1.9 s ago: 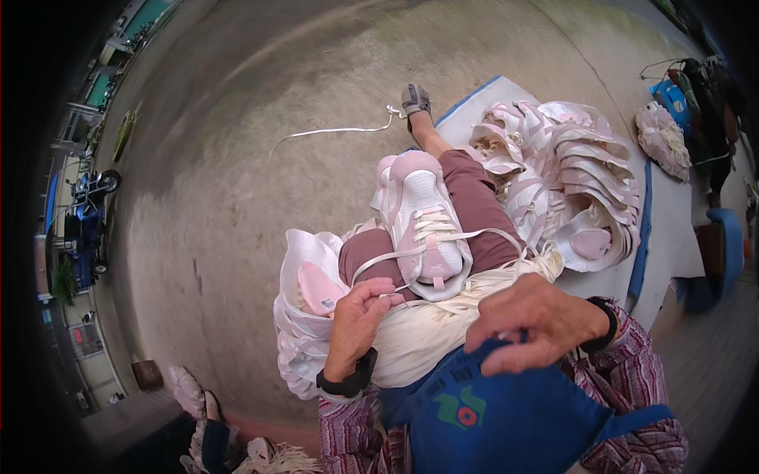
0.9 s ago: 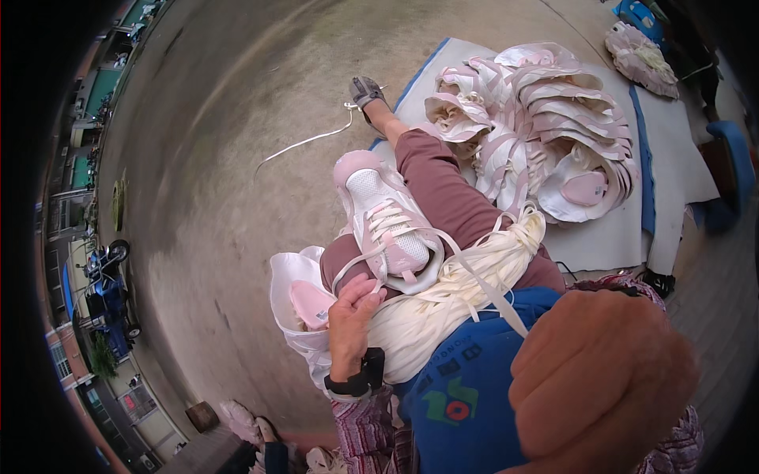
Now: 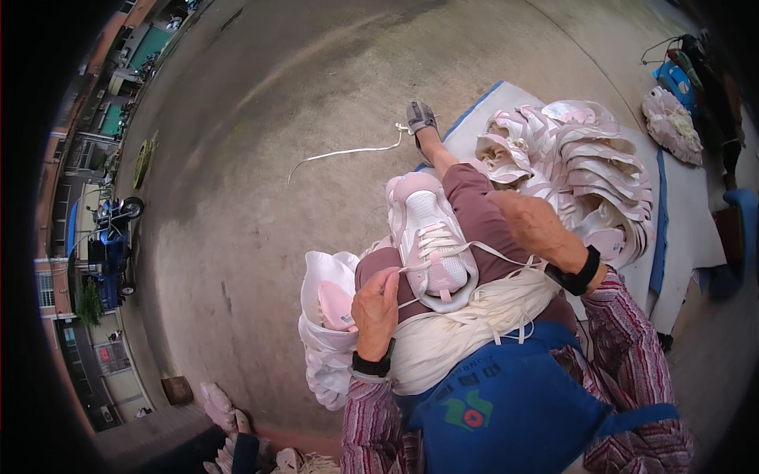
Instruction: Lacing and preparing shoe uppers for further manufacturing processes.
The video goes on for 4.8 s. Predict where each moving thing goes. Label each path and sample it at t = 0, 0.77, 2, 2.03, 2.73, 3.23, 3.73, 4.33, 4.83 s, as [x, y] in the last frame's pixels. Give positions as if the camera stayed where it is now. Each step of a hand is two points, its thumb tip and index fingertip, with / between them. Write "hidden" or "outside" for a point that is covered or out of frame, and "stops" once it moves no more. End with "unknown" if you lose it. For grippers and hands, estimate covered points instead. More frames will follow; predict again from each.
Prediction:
left hand: [397, 275]/[396, 270] [410, 274]/[409, 271] [417, 269]/[415, 265] [417, 270]/[415, 265] [420, 286]/[406, 260] [416, 279]/[409, 256] [424, 280]/[410, 257] [419, 272]/[411, 256] [419, 276]/[404, 261]
right hand: [508, 214]/[493, 202] [473, 256]/[472, 251] [474, 257]/[470, 251] [475, 259]/[470, 253] [468, 267]/[477, 253] [476, 258]/[463, 245] [462, 259]/[464, 253] [437, 265]/[441, 257] [437, 267]/[443, 262]

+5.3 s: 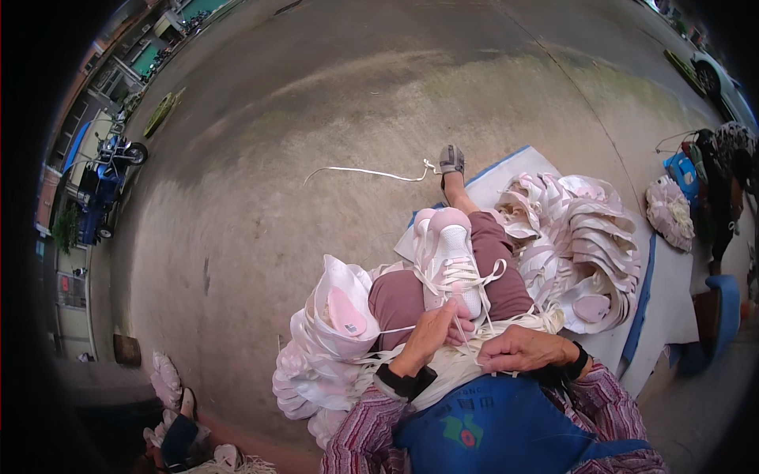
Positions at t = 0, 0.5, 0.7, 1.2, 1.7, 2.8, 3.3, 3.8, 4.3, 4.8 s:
left hand: [450, 303]/[465, 318] [459, 307]/[472, 317] [451, 323]/[461, 334] [465, 339]/[468, 352] [449, 341]/[458, 354] [450, 344]/[448, 335] [459, 349]/[459, 363] [386, 304]/[394, 318] [379, 309]/[385, 319] [392, 301]/[402, 305]
right hand: [487, 365]/[488, 366] [446, 383]/[445, 377] [479, 345]/[479, 346] [479, 323]/[474, 335] [485, 284]/[486, 289] [474, 330]/[468, 337] [451, 330]/[442, 339] [502, 297]/[503, 302] [554, 312]/[550, 325] [514, 288]/[513, 299]

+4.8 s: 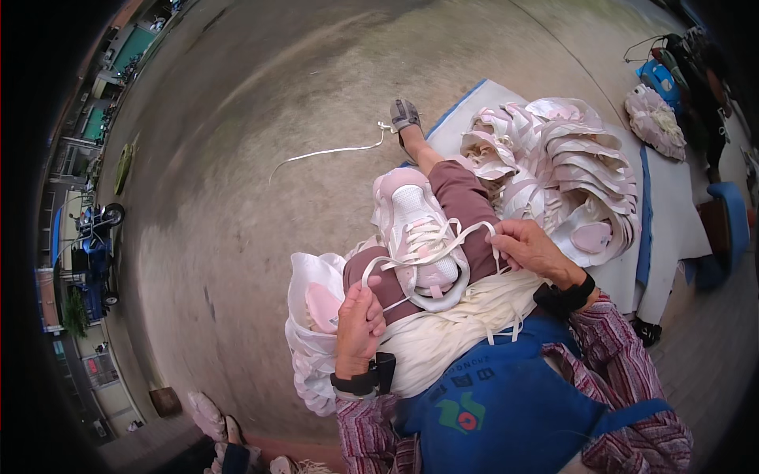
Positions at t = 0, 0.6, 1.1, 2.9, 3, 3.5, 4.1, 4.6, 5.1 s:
pink and white shoe upper: [421, 237] [421, 229] [424, 229] [421, 228] [421, 227] [419, 227] [414, 236] [408, 241] [399, 239]
cream shoelace: [428, 246] [425, 243] [426, 241] [428, 243] [428, 241] [431, 242] [428, 244] [414, 238] [417, 243]
left hand: [364, 286]/[376, 286] [447, 271]/[443, 264] [448, 269]/[438, 261] [449, 269]/[447, 255] [449, 269]/[446, 255] [455, 266]/[450, 262] [417, 297]/[416, 297] [385, 288]/[400, 287] [377, 283]/[388, 277]
right hand: [494, 240]/[496, 251] [498, 261]/[491, 255] [474, 252]/[471, 249] [466, 259]/[461, 249] [466, 261]/[461, 251] [470, 272]/[462, 249] [458, 286]/[450, 273] [449, 259]/[434, 238] [432, 282]/[425, 273]

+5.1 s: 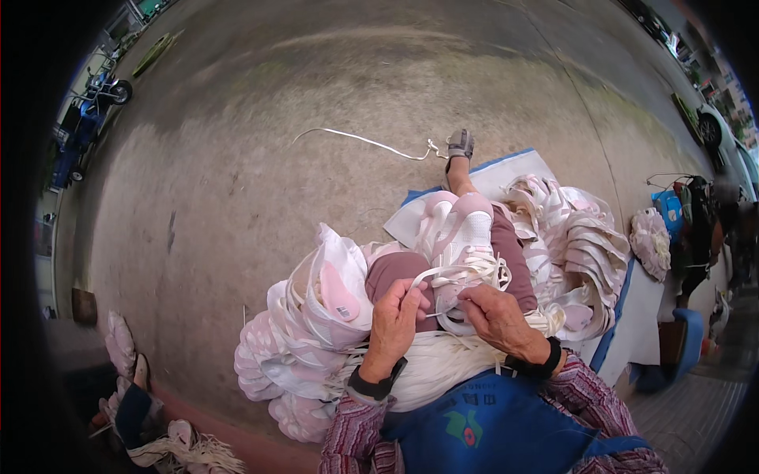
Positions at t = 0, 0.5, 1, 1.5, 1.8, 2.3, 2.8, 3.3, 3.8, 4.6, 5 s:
left hand: [415, 289]/[423, 288] [420, 296]/[420, 290] [433, 304]/[432, 299] [450, 315]/[455, 305] [441, 305]/[441, 299] [442, 289]/[439, 285] [439, 287]/[433, 284] [443, 289]/[440, 284] [437, 286]/[430, 285] [439, 291]/[432, 286] [444, 310]/[442, 287]
right hand: [467, 307]/[462, 297] [487, 283]/[479, 260] [478, 307]/[474, 301] [467, 303]/[465, 299] [466, 302]/[466, 301] [461, 298]/[460, 294] [458, 296]/[458, 291] [458, 297]/[454, 288] [457, 300]/[451, 291] [456, 296]/[447, 283] [456, 298]/[449, 297]

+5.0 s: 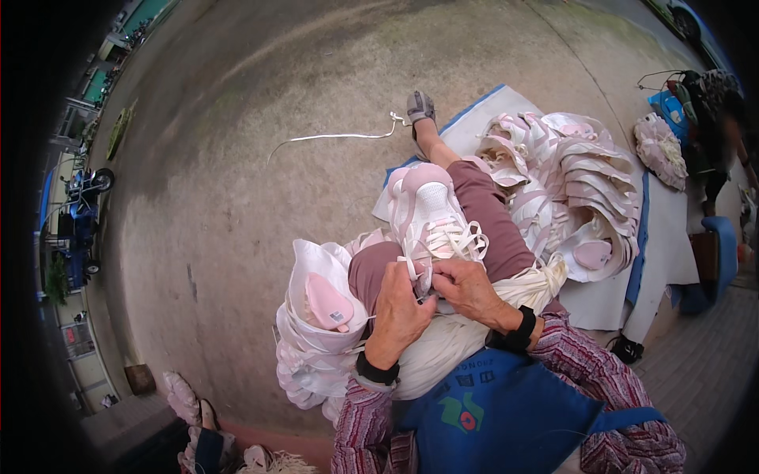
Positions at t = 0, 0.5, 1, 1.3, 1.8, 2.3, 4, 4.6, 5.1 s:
pink and white shoe upper: [438, 230] [441, 234] [438, 232] [437, 234] [425, 237] [440, 237] [432, 249] [440, 236] [432, 239]
cream shoelace: [448, 241] [450, 243] [441, 244] [441, 244] [441, 244] [441, 244] [435, 254] [439, 243] [426, 242]
left hand: [429, 291]/[419, 269] [429, 285]/[412, 256] [444, 315]/[438, 307] [441, 314]/[436, 301] [441, 317]/[435, 308] [436, 320]/[431, 305] [429, 327]/[426, 310] [440, 316]/[436, 298] [433, 317]/[428, 293]
right hand: [436, 276]/[431, 277] [492, 257]/[496, 252] [499, 251]/[499, 245] [506, 256]/[505, 248] [559, 447]/[579, 451] [622, 425]/[645, 420] [489, 264]/[489, 256] [497, 247]/[495, 236] [457, 243]/[463, 232]

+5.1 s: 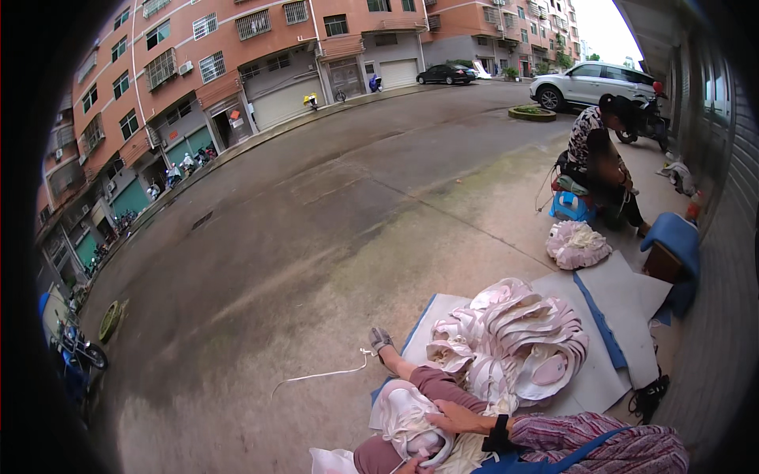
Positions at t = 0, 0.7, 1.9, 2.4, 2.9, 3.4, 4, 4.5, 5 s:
pink and white shoe upper: [409, 421] [412, 426] outside outside outside [334, 473] [333, 473] [335, 467] [335, 467]
cream shoelace: [407, 424] [416, 428] hidden outside hidden hidden hidden hidden hidden
pink and white shoe upper: hidden [430, 408] [378, 444] [363, 455] [354, 455] [350, 450] [335, 456] stops
left hand: [431, 469]/[422, 456] [433, 471]/[426, 462] outside outside outside outside outside [395, 448]/[389, 441] [397, 444]/[383, 429]
right hand: [427, 416]/[432, 410] [441, 408]/[431, 407] [383, 457]/[373, 451] outside outside outside [406, 468]/[389, 462] outside [569, 404]/[559, 407]

